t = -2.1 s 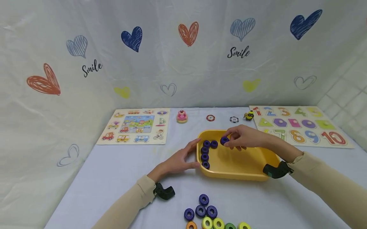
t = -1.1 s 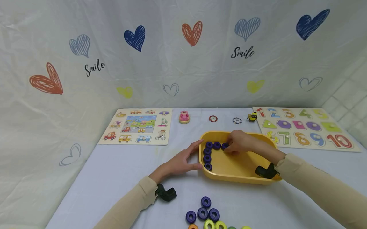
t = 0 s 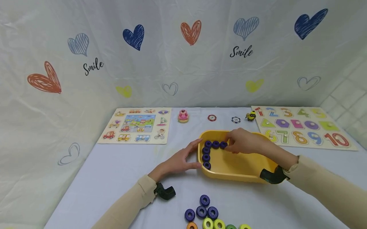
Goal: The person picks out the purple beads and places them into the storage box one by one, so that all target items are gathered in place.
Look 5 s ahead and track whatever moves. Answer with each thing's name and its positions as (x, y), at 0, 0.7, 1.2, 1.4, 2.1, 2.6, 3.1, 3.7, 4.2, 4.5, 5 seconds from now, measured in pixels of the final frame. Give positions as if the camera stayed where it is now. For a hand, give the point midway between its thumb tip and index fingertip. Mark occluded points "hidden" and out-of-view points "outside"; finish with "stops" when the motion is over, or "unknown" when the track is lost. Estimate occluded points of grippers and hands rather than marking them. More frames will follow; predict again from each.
purple ring bead: (213, 213) (213, 213) (212, 211) (215, 208) (233, 205) (237, 207) (238, 206) (239, 181) (233, 155) (231, 145) (234, 142)
right hand: (230, 147) (212, 204) (213, 216) (216, 213) (234, 209) (242, 210) (243, 210) (244, 184) (239, 158) (236, 147) (239, 145)

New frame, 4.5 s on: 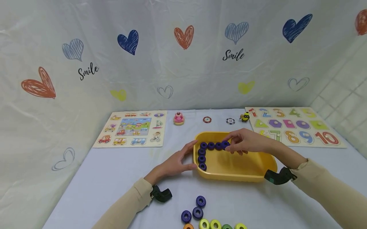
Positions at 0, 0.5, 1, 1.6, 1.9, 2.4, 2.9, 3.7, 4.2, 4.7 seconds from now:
purple ring bead: (201, 202) (201, 202) (201, 202) (201, 202) (201, 202) (201, 202) (200, 201) (212, 205) (218, 207) (222, 204)
right hand: (230, 147) (233, 145) (233, 148) (234, 148) (233, 146) (220, 162) (203, 201) (216, 209) (222, 211) (227, 207)

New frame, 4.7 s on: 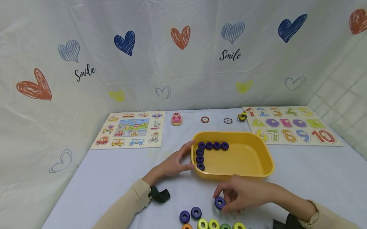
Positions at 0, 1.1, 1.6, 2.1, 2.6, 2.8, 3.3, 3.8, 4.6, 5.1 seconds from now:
purple ring bead: (220, 203) (217, 151) (213, 144) (209, 152) stops
purple ring bead: (196, 212) (196, 212) (196, 212) (196, 212) (196, 212) (196, 212) (196, 212) (196, 212) (196, 211) (205, 205)
right hand: (225, 206) (221, 153) (217, 149) (214, 155) (213, 152) (214, 151) (216, 153) (203, 188) (197, 214) (207, 209)

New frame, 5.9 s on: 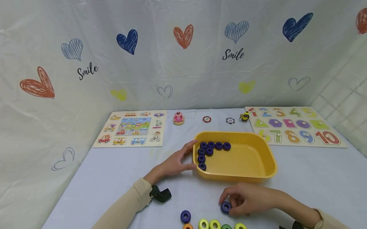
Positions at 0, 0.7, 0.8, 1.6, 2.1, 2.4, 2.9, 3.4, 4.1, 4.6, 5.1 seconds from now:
purple ring bead: (226, 207) (230, 200) (230, 194) (227, 153) (221, 145) (220, 149) stops
purple ring bead: (185, 216) (185, 216) (185, 216) (185, 216) (185, 216) (185, 216) (185, 216) (185, 216) (185, 216) (185, 218) (189, 208)
right hand: (231, 211) (236, 202) (236, 197) (231, 154) (226, 147) (224, 152) (223, 152) (225, 149) (209, 177) (186, 224) (190, 214)

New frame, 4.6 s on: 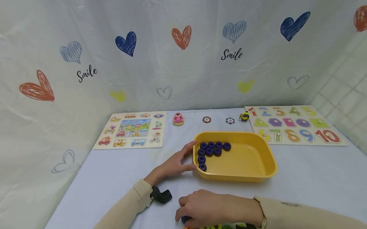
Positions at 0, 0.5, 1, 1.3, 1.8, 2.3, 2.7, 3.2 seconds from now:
purple ring bead: (186, 218) (190, 208) (203, 205) (212, 203) (222, 193) (230, 156) (227, 144) (227, 151)
right hand: (187, 224) (191, 214) (207, 210) (215, 209) (226, 196) (234, 159) (232, 146) (232, 153)

